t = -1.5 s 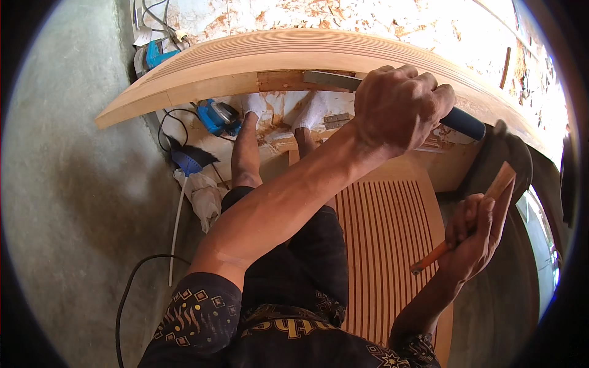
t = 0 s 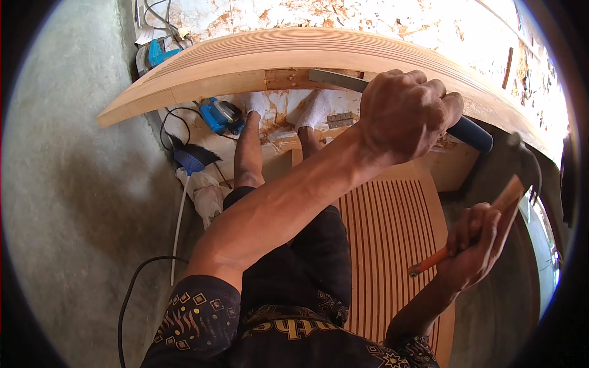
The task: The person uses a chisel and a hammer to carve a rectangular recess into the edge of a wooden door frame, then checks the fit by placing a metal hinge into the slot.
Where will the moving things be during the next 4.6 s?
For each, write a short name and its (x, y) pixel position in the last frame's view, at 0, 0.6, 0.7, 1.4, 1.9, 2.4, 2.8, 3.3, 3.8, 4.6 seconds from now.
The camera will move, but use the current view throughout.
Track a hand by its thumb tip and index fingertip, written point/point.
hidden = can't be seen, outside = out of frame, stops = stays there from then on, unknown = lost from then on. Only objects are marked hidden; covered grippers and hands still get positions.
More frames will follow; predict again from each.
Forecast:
blue-handled chisel: (403, 103) (398, 96) (391, 93) (397, 100) (393, 98) (392, 99) (398, 102) (397, 100) (396, 99) (393, 98)
claw hammer with wooden handle: (490, 215) (479, 199) (478, 196) (485, 209) (483, 204) (482, 200) (486, 201) (480, 205) (484, 204) (479, 198)
left hand: (446, 112)/(437, 111) (437, 102)/(428, 105) (435, 98)/(426, 101) (440, 110)/(430, 110) (435, 108)/(427, 107) (438, 102)/(423, 106) (442, 109)/(431, 111) (438, 109)/(431, 107) (438, 103)/(428, 106) (431, 102)/(427, 100)
right hand: (497, 211)/(509, 187) (484, 195)/(494, 173) (484, 193)/(493, 170) (491, 206)/(502, 183) unknown

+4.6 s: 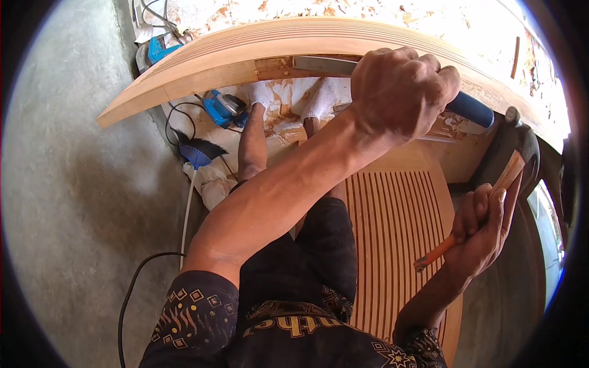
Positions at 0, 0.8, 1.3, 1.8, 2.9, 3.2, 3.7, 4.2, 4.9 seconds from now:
blue-handled chisel: (396, 83) (389, 83) (391, 84) (380, 85) (394, 98) (397, 93) (395, 89) (392, 84) (391, 84)
claw hammer with wooden handle: (491, 193) (484, 192) (490, 195) (477, 190) (498, 220) (491, 225) (482, 206) (485, 192) (486, 187)
left hand: (437, 86)/(433, 85) (434, 85)/(425, 89) (433, 86)/(427, 89) (428, 88)/(415, 93) (441, 105)/(440, 92) (442, 101)/(442, 86) (441, 95)/(430, 92) (437, 86)/(424, 88) (427, 85)/(425, 82)
right hand: (499, 189)/(506, 164) (494, 192)/(505, 165) (495, 191)/(506, 165) (487, 191)/(498, 164) (513, 221)/(518, 190) (508, 224)/(493, 198) (505, 198)/(484, 186) (506, 183)/(486, 173) (501, 176)/(481, 166)

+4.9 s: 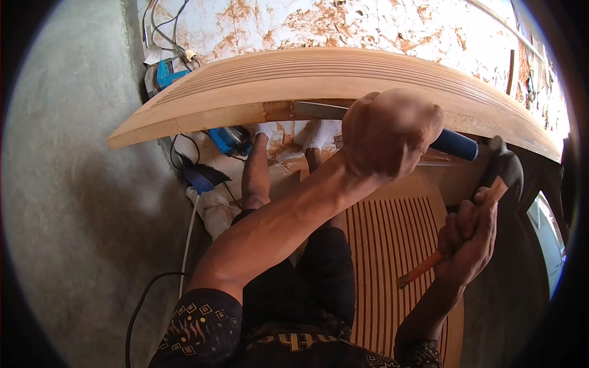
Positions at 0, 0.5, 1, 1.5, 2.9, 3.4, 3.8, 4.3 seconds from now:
claw hammer with wooden handle: (477, 213) (473, 213) (476, 215) (469, 213) (487, 229) (477, 239) (470, 225) (464, 216)
left hand: (420, 123)/(418, 121) (426, 125)/(414, 125) (426, 124)/(410, 126) (422, 122)/(407, 126) (427, 136)/(415, 137) (429, 136)/(415, 135) (419, 127)/(410, 128) (417, 126)/(407, 123)
right hand: (491, 201)/(472, 194) (493, 202)/(473, 194) (490, 205)/(472, 197) (488, 202)/(471, 197) (506, 222)/(489, 217) (497, 232)/(477, 228) (492, 216)/(471, 214) (485, 204)/(466, 205)

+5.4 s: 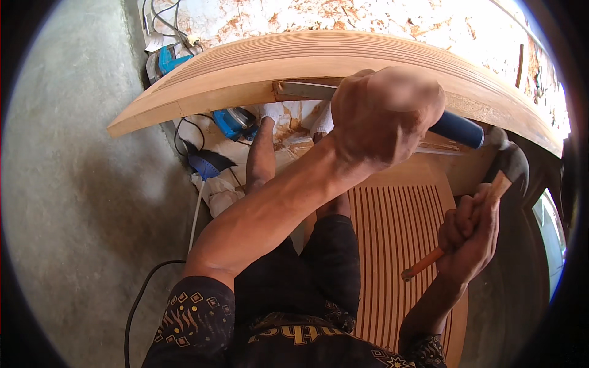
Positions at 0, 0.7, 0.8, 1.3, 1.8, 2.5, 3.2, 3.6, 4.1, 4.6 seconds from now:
blue-handled chisel: (383, 107) (392, 109) (390, 109) (389, 110) (387, 108) (380, 103) (392, 116) (392, 113) (389, 107) (383, 107)
claw hammer with wooden handle: (481, 207) (488, 220) (489, 218) (491, 218) (477, 212) (477, 206) (486, 207) (482, 209) (484, 215) (480, 211)
left hand: (426, 106)/(412, 108) (437, 113)/(423, 113) (436, 114)/(423, 113) (435, 115)/(423, 111) (432, 110)/(421, 111) (423, 109)/(412, 104) (436, 131)/(429, 121) (442, 126)/(429, 119) (437, 115)/(422, 113) (426, 111)/(415, 109)
right hand: (497, 198)/(481, 198) (505, 213)/(484, 209) (508, 214)/(487, 208) (508, 211)/(489, 207) (499, 203)/(478, 206) (495, 195)/(473, 195) (505, 200)/(487, 196) (501, 201)/(480, 200) (504, 210)/(484, 207) (494, 199)/(471, 198)

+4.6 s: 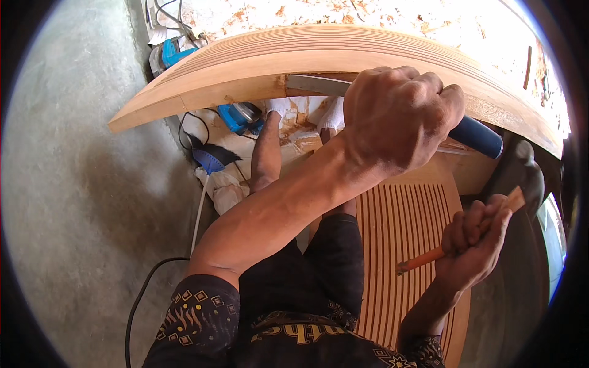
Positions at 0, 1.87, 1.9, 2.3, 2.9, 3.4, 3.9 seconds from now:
blue-handled chisel: (397, 106) (410, 119) (409, 118) (407, 113) (404, 111) (401, 111) (396, 106)
claw hammer with wooden handle: (491, 218) (498, 233) (492, 232) (500, 230) (496, 223) (484, 219) (489, 216)
left hand: (440, 112)/(430, 110) (462, 122)/(445, 123) (461, 119)/(443, 122) (455, 120)/(437, 121) (454, 117)/(436, 118) (445, 111)/(433, 117) (436, 109)/(427, 111)
right hand: (505, 207)/(482, 204) (516, 232)/(497, 226) (512, 228)/(492, 224) (513, 226)/(494, 219) (512, 215)/(491, 217) (505, 211)/(485, 216) (501, 207)/(480, 209)

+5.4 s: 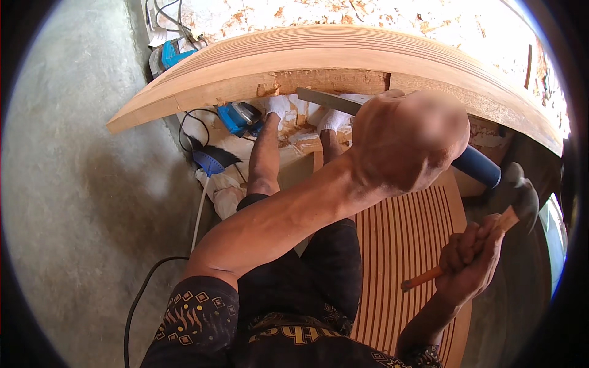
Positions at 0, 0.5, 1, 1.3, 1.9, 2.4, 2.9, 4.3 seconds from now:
blue-handled chisel: (400, 129) (398, 124) (384, 113) (391, 124) (392, 126) (388, 124) (147, 4) (235, 47)
claw hammer with wooden handle: (486, 236) (480, 230) (472, 222) (483, 224) (474, 237) (472, 232) (474, 223) (366, 217)
left hand: (454, 128)/(437, 135) (444, 131)/(430, 130) (435, 119)/(417, 122) (441, 126)/(423, 132) (439, 132)/(425, 133) (432, 128)/(418, 128) outside/(238, 27) (270, 58)/(252, 55)
right hand: (504, 230)/(484, 234) (493, 220)/(474, 226) (489, 216)/(468, 220) (499, 219)/(479, 223) (494, 233)/(474, 236) (491, 227)/(470, 232) (493, 219)/(473, 219) (375, 207)/(363, 214)

